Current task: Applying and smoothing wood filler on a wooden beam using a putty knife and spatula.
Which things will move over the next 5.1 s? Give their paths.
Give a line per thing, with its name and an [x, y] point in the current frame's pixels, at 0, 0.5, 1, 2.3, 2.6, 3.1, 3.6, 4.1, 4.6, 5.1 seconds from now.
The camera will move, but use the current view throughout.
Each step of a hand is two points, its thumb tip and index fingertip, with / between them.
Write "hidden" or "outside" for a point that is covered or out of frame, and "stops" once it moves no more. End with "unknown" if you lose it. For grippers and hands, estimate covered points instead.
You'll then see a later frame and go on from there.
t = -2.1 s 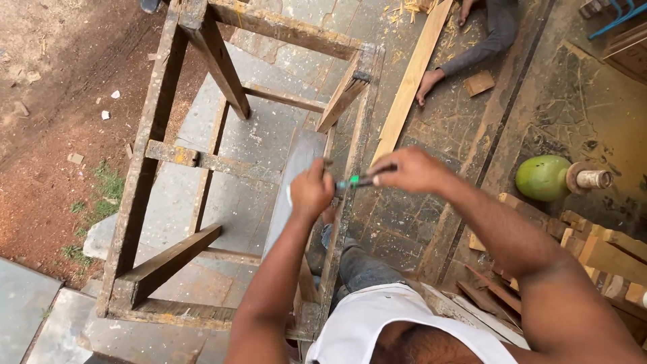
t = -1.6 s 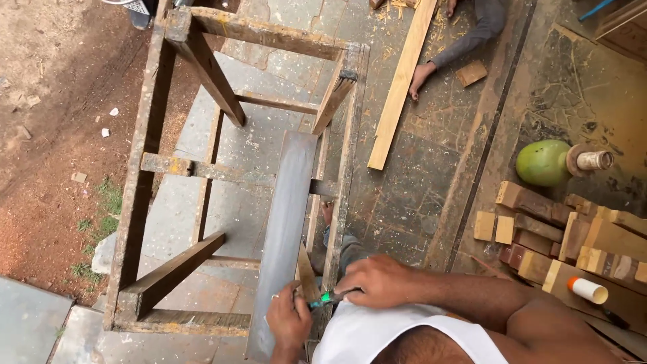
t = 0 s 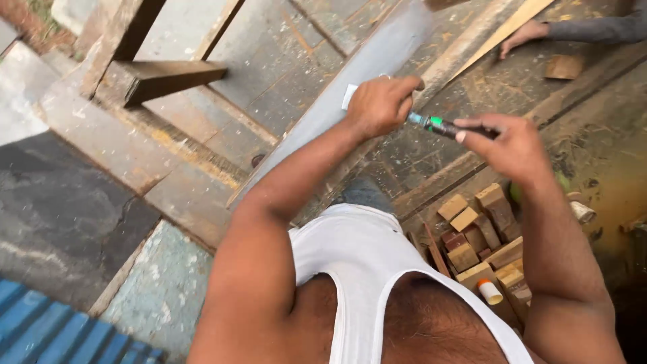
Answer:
wide chisel with dark handle and green band: [426, 121] [346, 196] [408, 143] [459, 93] [350, 191] [427, 131] [425, 172] [527, 300] [469, 272] [462, 258]
left hand: [407, 99]/[418, 86] [324, 181]/[331, 167] [385, 124]/[398, 101] [441, 66]/[452, 50] [334, 168]/[341, 152] [426, 103]/[441, 88] [339, 219]/[342, 213] [372, 237]/[373, 233] [428, 283]/[435, 248] [415, 239]/[415, 227]
right hand: [461, 138]/[461, 122] [385, 205]/[379, 194] [441, 158]/[438, 146] [498, 108]/[494, 96] [384, 204]/[380, 193] [439, 164]/[447, 132] [408, 189]/[418, 184] [505, 309]/[496, 291] [444, 264]/[453, 256] [448, 262]/[464, 246]

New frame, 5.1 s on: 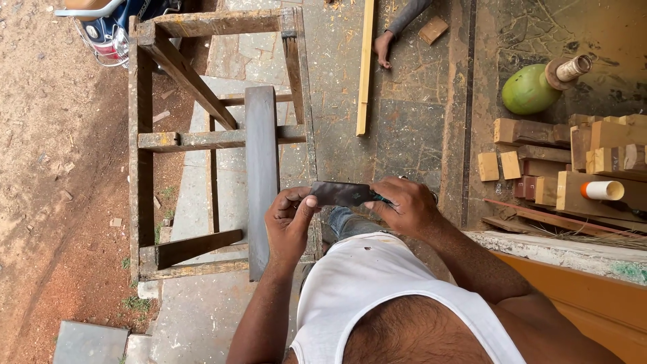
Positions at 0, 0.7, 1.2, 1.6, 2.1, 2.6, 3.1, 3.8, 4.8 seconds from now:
wide chisel with dark handle and green band: [368, 194] [374, 194] [375, 194] [371, 195] [351, 190] [315, 204] [305, 264] [327, 265] [341, 156]
left hand: [312, 199]/[311, 193] [324, 185]/[320, 177] [320, 181]/[319, 173] [316, 186]/[312, 175] [333, 203]/[323, 170] [320, 213]/[313, 204] [290, 260]/[287, 248] [304, 263]/[301, 255] [317, 150]/[315, 132]
right hand: [367, 206]/[372, 187] [375, 204]/[379, 187] [375, 205]/[380, 189] [373, 206]/[374, 191] [366, 192]/[364, 183] [350, 217]/[342, 202] [335, 266]/[326, 258] [353, 253]/[343, 254] [370, 150]/[365, 147]

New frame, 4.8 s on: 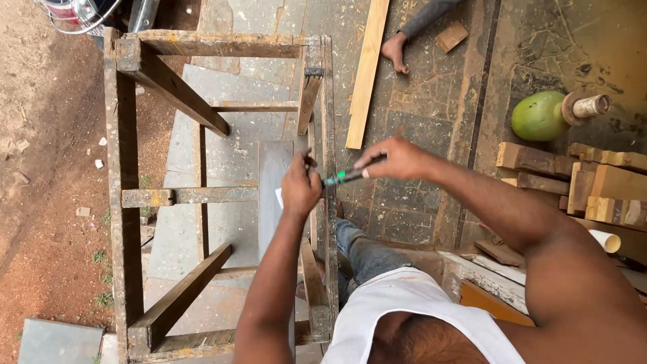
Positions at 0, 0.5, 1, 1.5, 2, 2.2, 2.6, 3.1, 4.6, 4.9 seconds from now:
wide chisel with dark handle and green band: [335, 179] [328, 269] [331, 262] [337, 153] [325, 204] [326, 163] [315, 272] [305, 232] [273, 301] [324, 153]
left hand: [309, 170]/[307, 149] [303, 261]/[299, 249] [307, 255]/[303, 244] [313, 149]/[310, 133] [301, 197]/[300, 184] [303, 158]/[300, 143] [289, 265]/[285, 251] [281, 226]/[277, 212] [250, 297]/[244, 280] [299, 143]/[303, 121]
right hand: [368, 177]/[362, 171] [359, 265]/[352, 263] [361, 257]/[353, 254] [364, 151]/[358, 143] [353, 199]/[348, 193] [352, 155]/[347, 148] [341, 267]/[334, 265] [336, 230]/[328, 223] [302, 296]/[295, 287] [357, 147]/[352, 140]

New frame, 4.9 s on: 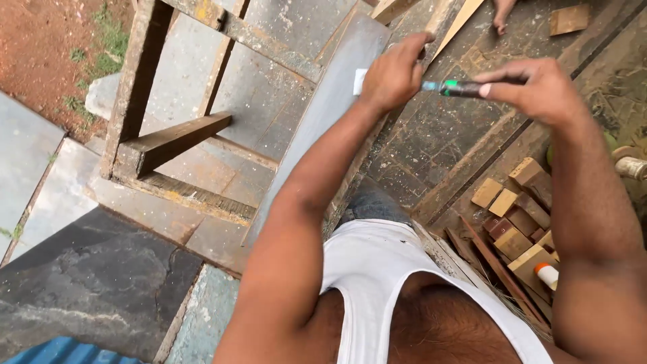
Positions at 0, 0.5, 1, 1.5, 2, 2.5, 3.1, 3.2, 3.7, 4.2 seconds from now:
wide chisel with dark handle and green band: [439, 87] [341, 176] [352, 185] [416, 104] [364, 159] [308, 223] [357, 184] [314, 214] [401, 128] [411, 78]
left hand: [413, 64]/[429, 38] [315, 163]/[321, 140] [329, 173]/[333, 150] [394, 83]/[404, 63] [346, 142]/[353, 120] [283, 213]/[286, 194] [334, 173]/[337, 146] [290, 203]/[291, 181] [380, 109]/[386, 87] [392, 48]/[400, 35]
right hand: [487, 93]/[483, 82] [372, 187]/[366, 175] [387, 196]/[381, 184] [453, 113]/[448, 101] [402, 168]/[396, 155] [341, 231]/[332, 220] [393, 193]/[387, 182] [346, 222]/[339, 210] [439, 137]/[433, 125] [444, 93]/[439, 85]

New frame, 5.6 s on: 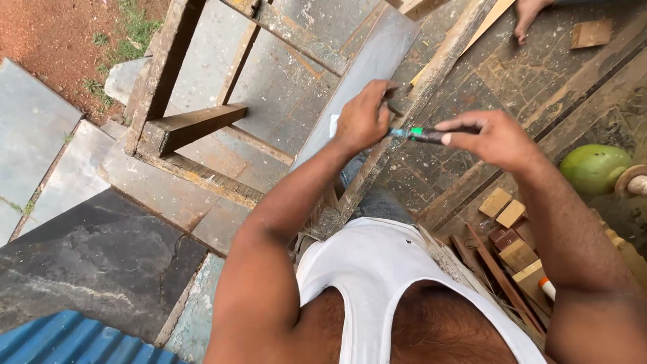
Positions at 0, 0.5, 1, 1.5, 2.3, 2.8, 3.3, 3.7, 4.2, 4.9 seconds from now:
wide chisel with dark handle and green band: [406, 132] [418, 115] [432, 119] [394, 181] [414, 151] [427, 133] [431, 114] hidden hidden hidden
left hand: [382, 106]/[392, 86] [454, 149]/[464, 130] [443, 83]/[433, 48] [415, 158]/[403, 120] [391, 185]/[373, 152] [455, 103]/[448, 60] [453, 83]/[445, 44] [385, 199]/[377, 174] [410, 175]/[406, 147] [385, 192]/[383, 169]
right hand: [445, 144]/[439, 131] [442, 139]/[447, 123] [446, 138]/[446, 111] [397, 186]/[394, 183] [386, 213]/[379, 198] [416, 155]/[426, 139] [420, 138]/[422, 119] [385, 239]/[383, 226] [403, 218]/[400, 201] [380, 234]/[377, 217]

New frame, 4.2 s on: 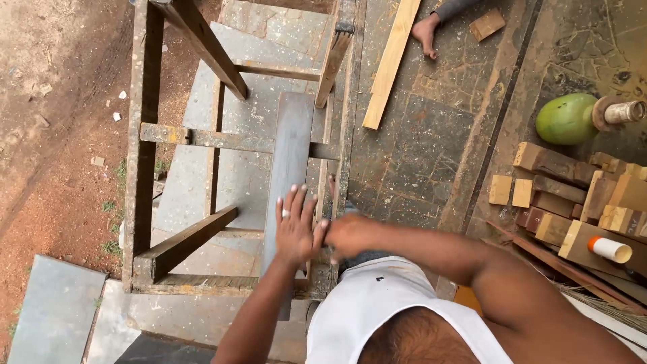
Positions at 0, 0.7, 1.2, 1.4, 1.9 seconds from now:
wide chisel with dark handle and green band: hidden hidden [334, 172] [317, 234] [342, 145]
left hand: [325, 222]/[314, 196] [305, 246]/[298, 224] [331, 137]/[320, 114] [311, 221]/[300, 197] [349, 109]/[343, 76]
right hand: [334, 266]/[330, 248] [318, 288]/[313, 270] [338, 190]/[339, 173] [323, 259]/[317, 241] [340, 163]/[343, 150]

